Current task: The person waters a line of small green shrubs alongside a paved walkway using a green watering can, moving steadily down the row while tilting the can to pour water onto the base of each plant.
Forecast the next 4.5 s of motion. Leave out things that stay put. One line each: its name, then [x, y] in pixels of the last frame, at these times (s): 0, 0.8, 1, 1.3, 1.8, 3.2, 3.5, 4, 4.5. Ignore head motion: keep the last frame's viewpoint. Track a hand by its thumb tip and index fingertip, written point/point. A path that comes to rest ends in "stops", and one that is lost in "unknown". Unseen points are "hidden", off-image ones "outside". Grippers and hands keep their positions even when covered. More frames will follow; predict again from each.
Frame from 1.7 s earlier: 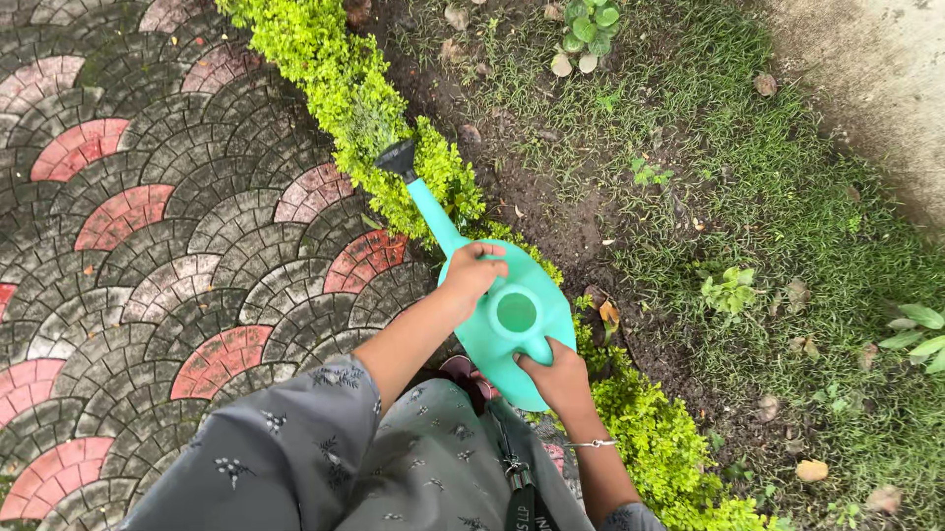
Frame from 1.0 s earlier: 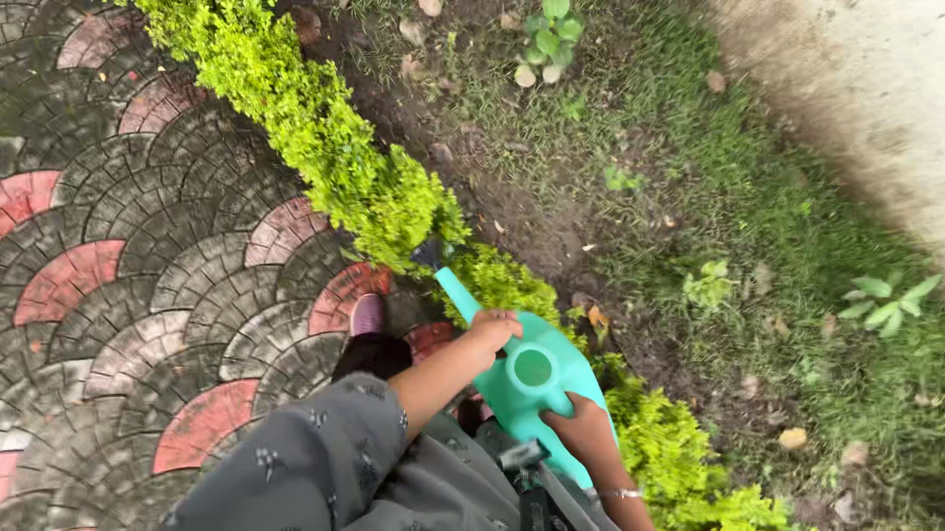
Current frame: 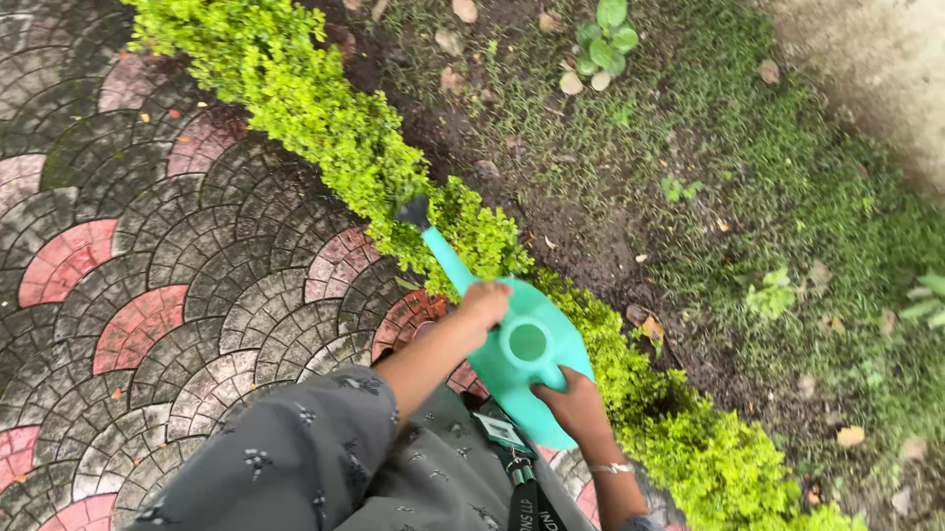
green plastic watering can: [523, 345] [588, 383] [619, 404] [663, 449] [630, 425] outside outside outside outside
left hand: [503, 303]/[511, 294] [575, 337]/[560, 324] [609, 359]/[589, 340] [647, 396]/[631, 380] [604, 391]/[585, 361] [717, 484]/[680, 459] [745, 491]/[741, 487] [771, 515]/[765, 516] outside
right hand: [534, 387]/[549, 374] [610, 432]/[616, 416] [640, 453]/[650, 443] [690, 499]/[701, 486] [654, 474]/[665, 455] outside outside outside outside

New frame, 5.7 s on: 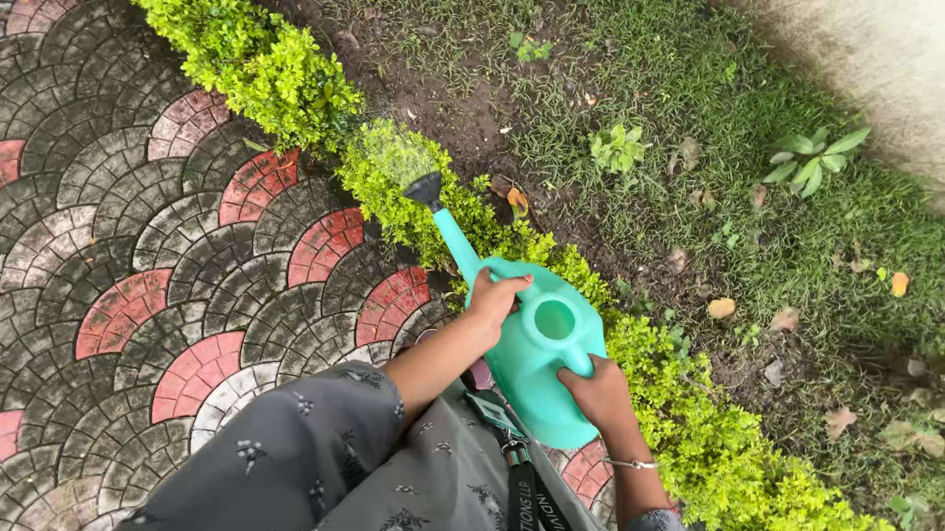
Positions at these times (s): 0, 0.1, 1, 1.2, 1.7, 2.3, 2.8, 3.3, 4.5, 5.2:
green plastic watering can: [539, 330] [548, 338] [532, 331] [563, 355] [654, 443] [596, 376] [670, 457] [644, 454] outside outside
left hand: [531, 277]/[514, 272] [539, 286]/[520, 280] [511, 288]/[475, 276] [545, 309]/[502, 294] [629, 386]/[607, 376] [590, 336]/[541, 312] [658, 404]/[611, 380] [639, 410]/[614, 394] [722, 480]/[703, 458] [743, 478]/[742, 467]
right hand: [561, 372]/[573, 370] [571, 384]/[581, 383] [556, 378]/[567, 367] [592, 404]/[601, 398] [680, 495]/[690, 488] [624, 424]/[630, 411] [699, 508]/[704, 498] [670, 501]/[679, 492] outside outside

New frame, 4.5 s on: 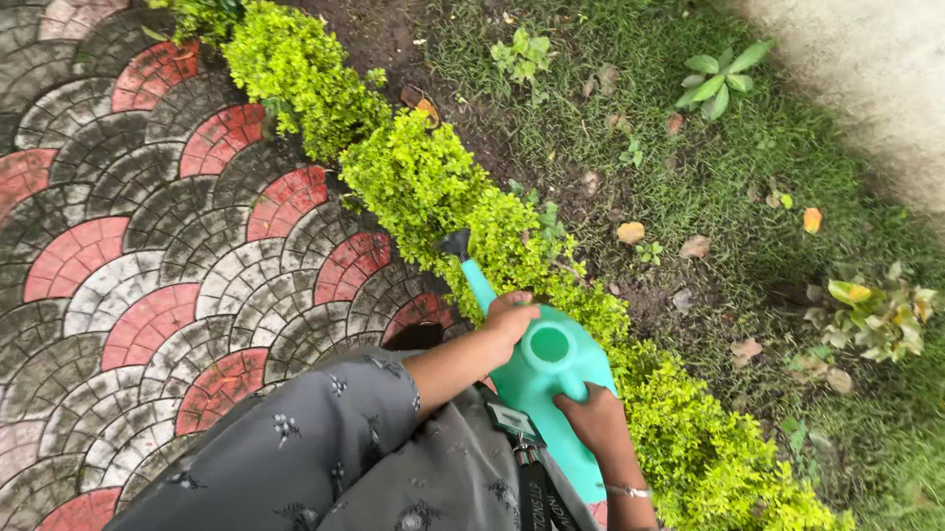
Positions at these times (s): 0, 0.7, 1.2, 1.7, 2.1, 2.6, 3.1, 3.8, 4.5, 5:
green plastic watering can: [546, 363] [543, 342] [542, 351] [578, 368] [652, 457] [597, 402] [615, 402] [566, 380] [653, 495] [608, 435]
left hand: [536, 313]/[528, 299] [545, 298]/[547, 289] [535, 303]/[538, 290] [579, 310]/[580, 293] [639, 397]/[641, 386] [587, 349]/[587, 336] [613, 350]/[608, 342] [558, 334]/[558, 318] [640, 438]/[639, 426] [595, 379]/[586, 374]
right hand: [557, 398]/[574, 394] [559, 389]/[569, 386] [555, 388]/[571, 383] [601, 408]/[614, 405] [674, 506]/[686, 502] [621, 444]/[633, 435] [635, 449]/[642, 440] [591, 422]/[603, 415] outside [634, 484]/[643, 476]

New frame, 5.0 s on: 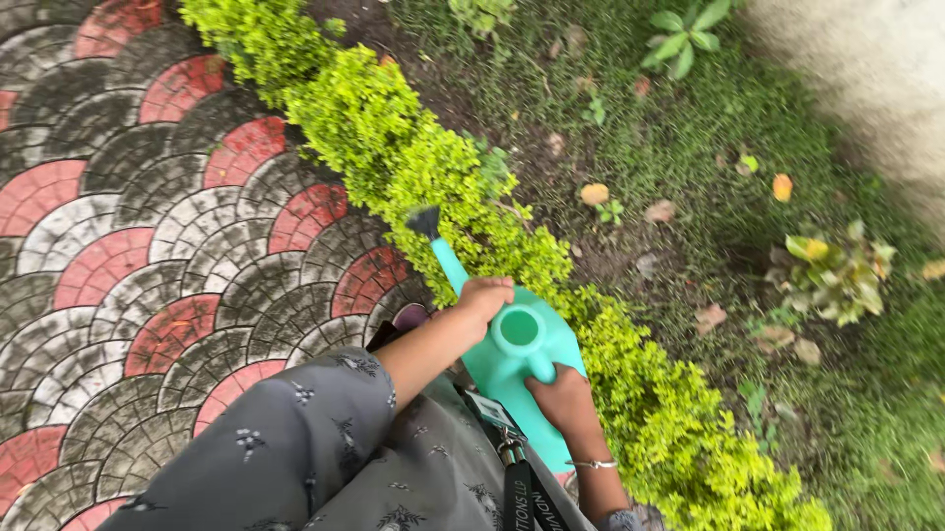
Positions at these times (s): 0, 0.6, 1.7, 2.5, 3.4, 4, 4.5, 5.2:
green plastic watering can: [517, 344] [550, 374] [547, 353] [585, 430] [587, 395] [570, 376] [610, 427] [650, 486]
left hand: [513, 296]/[505, 291] [550, 320]/[546, 312] [545, 307]/[548, 286] [574, 376]/[573, 361] [655, 447]/[618, 336] [577, 316]/[525, 300] [607, 371]/[567, 341] [629, 414]/[598, 391]
right hand: [529, 381]/[544, 378] [563, 417]/[574, 408] [554, 396]/[582, 380] [603, 472]/[619, 469] [592, 422]/[605, 418] [580, 411]/[591, 402] [634, 480]/[639, 471] outside

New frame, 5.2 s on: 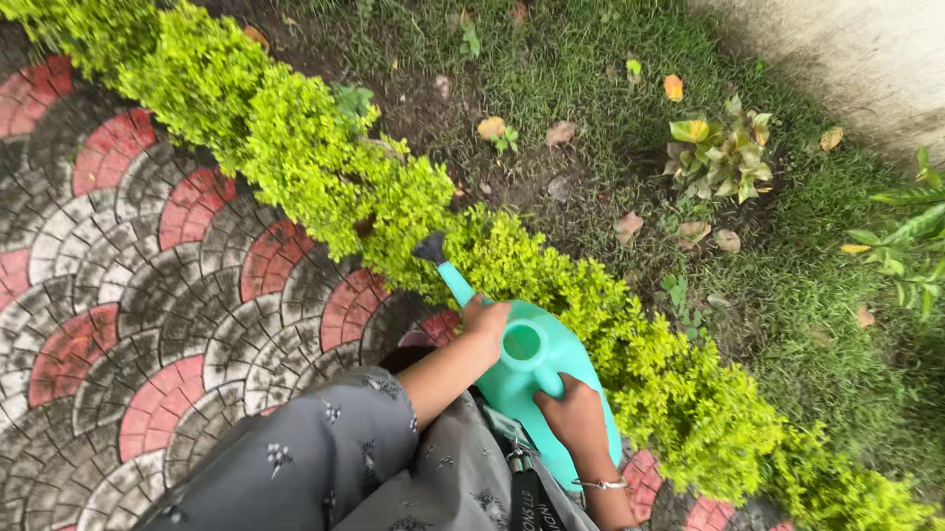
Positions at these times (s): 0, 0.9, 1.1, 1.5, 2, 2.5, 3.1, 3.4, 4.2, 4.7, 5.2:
green plastic watering can: [526, 360] [544, 375] [566, 403] [508, 353] [530, 353] [648, 469] [587, 393] [612, 411] [650, 468] [623, 420] outside
left hand: [507, 303]/[480, 292] [521, 323]/[506, 318] [544, 350]/[540, 352] [486, 299]/[481, 298] [517, 300]/[477, 280] [612, 410]/[602, 403] [564, 343]/[526, 325] [597, 363]/[554, 335] [614, 409]/[599, 401] [618, 377]/[570, 348] [716, 479]/[703, 473]
right hand: [538, 395]/[551, 386] [557, 424]/[569, 408] [579, 452]/[589, 438] [526, 397]/[533, 383] [558, 404]/[562, 386] [675, 527]/[679, 512] [611, 444]/[621, 433] [634, 460]/[640, 446] [673, 520]/[686, 511] [647, 466]/[651, 453] outside

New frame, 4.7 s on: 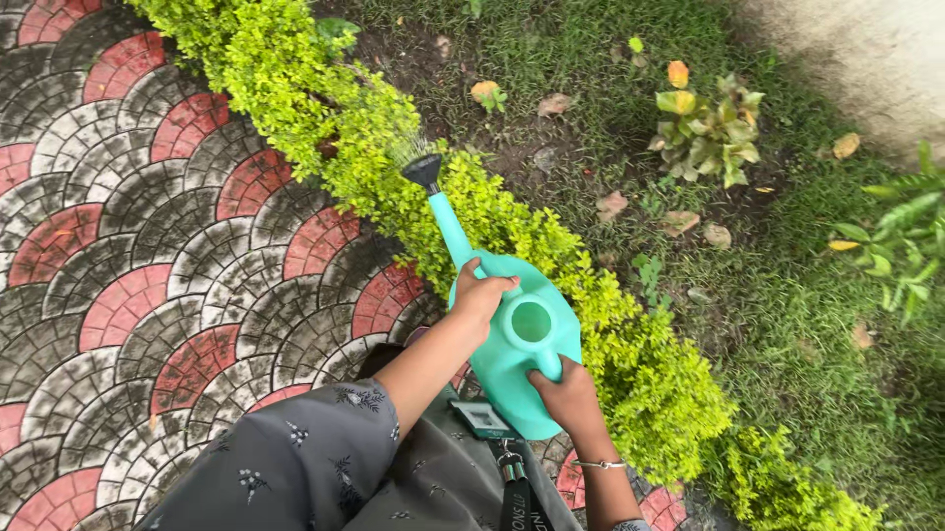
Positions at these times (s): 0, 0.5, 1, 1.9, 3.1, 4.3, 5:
green plastic watering can: [517, 329] [631, 478] [614, 459] [655, 470] outside [728, 511] [672, 469]
left hand: [514, 281]/[481, 258] [618, 419]/[609, 414] [589, 396]/[577, 395] [641, 406]/[622, 398] [719, 472]/[705, 472] [704, 443]/[665, 412] [650, 422]/[615, 386]
right hand: [530, 373]/[541, 368] [646, 530]/[656, 523] [630, 506]/[639, 490] [674, 518]/[686, 507] outside outside [698, 520]/[706, 509]

